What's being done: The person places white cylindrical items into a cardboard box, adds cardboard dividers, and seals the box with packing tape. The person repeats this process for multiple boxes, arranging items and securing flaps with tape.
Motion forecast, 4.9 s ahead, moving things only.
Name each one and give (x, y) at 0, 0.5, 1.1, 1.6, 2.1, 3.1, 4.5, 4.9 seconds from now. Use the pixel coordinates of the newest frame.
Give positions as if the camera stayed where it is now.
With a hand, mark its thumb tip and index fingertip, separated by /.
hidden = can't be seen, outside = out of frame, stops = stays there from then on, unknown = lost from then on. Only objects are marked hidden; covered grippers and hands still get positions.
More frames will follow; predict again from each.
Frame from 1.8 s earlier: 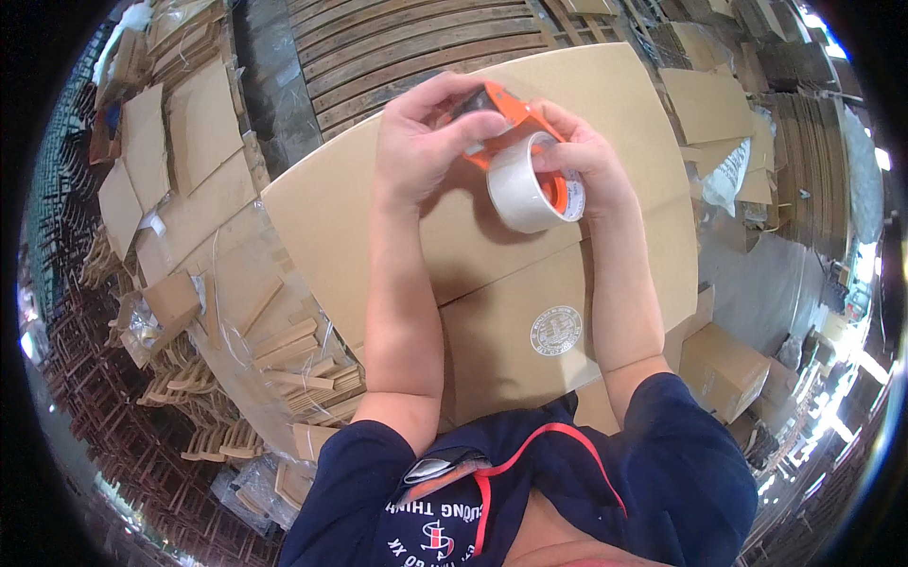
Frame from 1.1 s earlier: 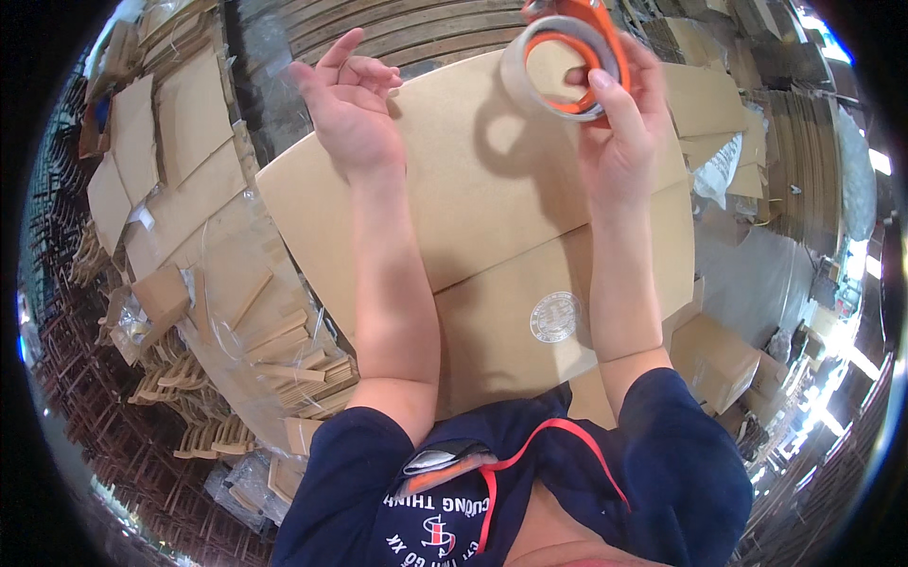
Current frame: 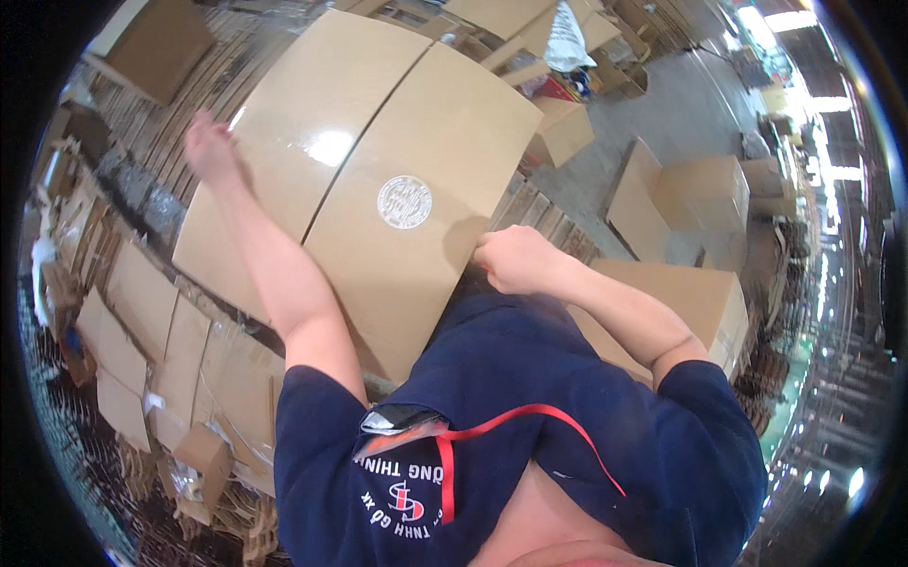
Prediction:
orange tape dispenser with clear tape roll: hidden (411, 251) (271, 380) (189, 136) outside (345, 297) (274, 382) (471, 1)
left hand: (204, 116)/(217, 112) (345, 204)/(291, 196) (323, 253)/(285, 250) (352, 233)/(283, 239) (339, 198)/(306, 211) (355, 388)/(293, 418) (368, 244)/(303, 263) (368, 244)/(302, 261)
right hand: (504, 272)/(500, 267) (441, 253)/(416, 253) (274, 394)/(271, 390) (188, 198)/(178, 169) outside (297, 260)/(284, 286) (297, 384)/(289, 368) outside/(492, 14)

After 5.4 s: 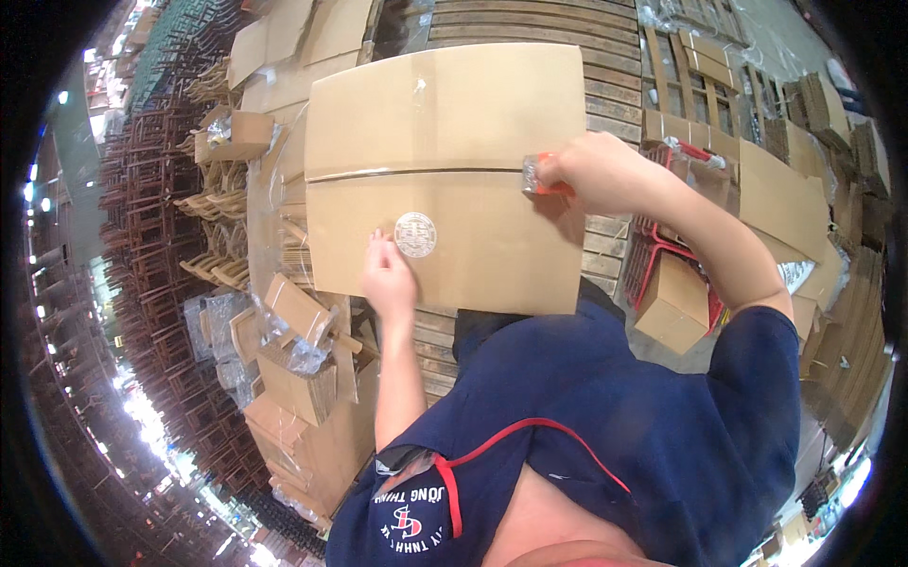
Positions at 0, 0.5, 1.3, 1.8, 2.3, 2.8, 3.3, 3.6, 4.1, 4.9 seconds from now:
orange tape dispenser with clear tape roll: (548, 174) (579, 174) (618, 175) (632, 114) (606, 170) (606, 230) (603, 281) (595, 262) (620, 35) (575, 383)
left hand: (388, 235)/(376, 230) (503, 145)/(460, 116) (571, 174)/(542, 131) (581, 161)/(556, 122) (543, 71)/(554, 61) (584, 216)/(585, 204) (565, 200)/(575, 184) (579, 308)/(571, 293) (554, 338)/(563, 324) (570, 326)/(572, 313)
right hand: (578, 196)/(567, 191) (550, 186)/(550, 182) (629, 176)/(620, 174) (643, 117)/(631, 119) (625, 193)/(606, 183) (608, 215)/(606, 214) (611, 309)/(608, 304) (600, 291)/(600, 288) (616, 28)/(622, 21) (577, 388)/(580, 366)

